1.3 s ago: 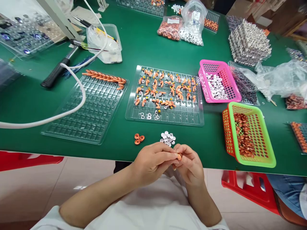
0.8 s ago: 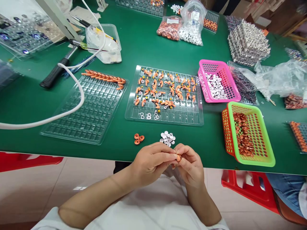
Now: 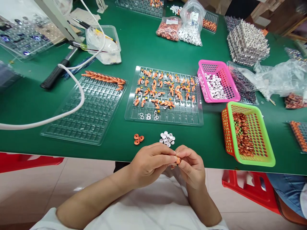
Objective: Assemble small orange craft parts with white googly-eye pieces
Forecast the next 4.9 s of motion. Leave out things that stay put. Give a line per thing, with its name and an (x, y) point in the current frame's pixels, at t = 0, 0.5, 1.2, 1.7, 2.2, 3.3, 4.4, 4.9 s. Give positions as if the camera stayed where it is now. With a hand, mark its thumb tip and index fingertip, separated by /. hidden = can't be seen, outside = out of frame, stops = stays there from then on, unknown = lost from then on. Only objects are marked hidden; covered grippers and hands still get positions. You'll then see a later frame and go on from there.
small orange plastic part: (178, 161) (177, 161) (177, 161) (178, 161) (178, 161) (174, 157) stops
left hand: (171, 159)/(180, 162) (171, 159)/(180, 161) (170, 160)/(180, 164) (172, 162)/(179, 163) (171, 163)/(178, 164) (172, 158)/(179, 155) stops
right hand: (181, 163)/(179, 157) (179, 164)/(178, 158) (179, 165)/(178, 159) (179, 165)/(178, 158) (179, 165)/(180, 158) (176, 158)/(177, 157) (177, 159)/(172, 157) (178, 161)/(173, 158)

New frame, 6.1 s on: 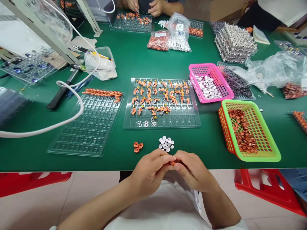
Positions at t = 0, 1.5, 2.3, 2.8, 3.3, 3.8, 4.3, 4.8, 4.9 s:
small orange plastic part: (172, 163) (174, 161) (174, 164) (174, 164) (174, 167) (173, 167) stops
left hand: (168, 163)/(177, 160) (170, 162)/(176, 160) (173, 167)/(176, 159) (173, 167)/(178, 161) (174, 169)/(174, 163) (174, 172)/(172, 161) (175, 173)/(177, 160) (173, 172)/(177, 162) (172, 174)/(177, 162)
right hand: (175, 165)/(172, 168) (176, 165)/(169, 161) (177, 169)/(170, 161) (177, 169)/(170, 160) (177, 171)/(170, 165) (177, 172)/(169, 164) (177, 172)/(170, 171) stops

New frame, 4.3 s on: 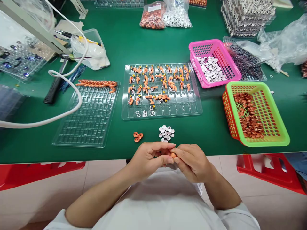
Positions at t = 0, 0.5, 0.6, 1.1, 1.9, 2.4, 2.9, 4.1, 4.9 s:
small orange plastic part: (174, 155) (173, 157) (172, 156) (172, 157) (171, 153) (172, 153) (172, 152) (171, 165) (199, 185)
left hand: (175, 160)/(177, 148) (173, 160)/(177, 150) (172, 161)/(177, 150) (172, 160)/(177, 150) (172, 155)/(174, 147) (171, 156)/(174, 145) (172, 154)/(177, 146) (172, 166)/(171, 156) unknown
right hand: (176, 159)/(170, 158) (178, 160)/(170, 157) (177, 161)/(169, 157) (177, 162)/(170, 158) (175, 158)/(168, 155) (176, 157)/(169, 151) (177, 156)/(171, 155) (175, 171)/(172, 168) (202, 194)/(196, 185)

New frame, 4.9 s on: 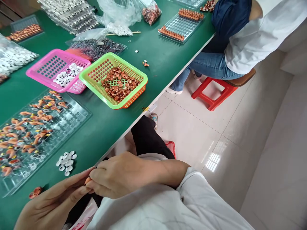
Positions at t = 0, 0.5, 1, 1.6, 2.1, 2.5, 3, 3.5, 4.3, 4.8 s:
small orange plastic part: (88, 181) (80, 184) (64, 177) (50, 180) (48, 181) (46, 183) (49, 183) (45, 182) (47, 185) (46, 188)
right hand: (85, 189)/(97, 181) (74, 190)/(88, 186) (66, 180)/(66, 183) (59, 180)/(31, 185) (52, 182)/(37, 188) (46, 184)/(38, 191) (51, 182)/(40, 191) (52, 181)/(28, 189) (54, 186)/(28, 191) (53, 187)/(28, 194)

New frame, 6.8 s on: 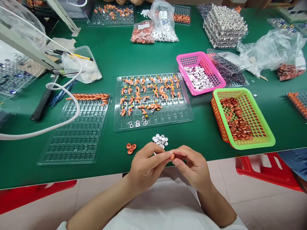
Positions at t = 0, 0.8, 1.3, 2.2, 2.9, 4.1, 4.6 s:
small orange plastic part: (172, 157) (172, 156) (172, 155) (172, 158) (174, 164) stops
left hand: (167, 157)/(175, 155) (172, 159)/(173, 153) (172, 158)/(172, 154) (168, 159)/(175, 157) (167, 162)/(175, 163) (165, 165)/(175, 164) (165, 165)/(173, 165)

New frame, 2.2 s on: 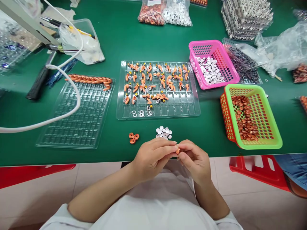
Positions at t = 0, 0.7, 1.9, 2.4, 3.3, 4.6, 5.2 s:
small orange plastic part: (177, 151) (179, 158) (177, 157) (177, 158) (177, 159) stops
left hand: (173, 152)/(181, 151) (172, 156)/(180, 157) (170, 158)/(181, 158) (170, 159)/(179, 159) (167, 159)/(177, 159) stops
right hand: (180, 154)/(177, 148) (183, 156)/(177, 152) (181, 155)/(176, 151) (181, 159)/(178, 153) (180, 161)/(178, 155) stops

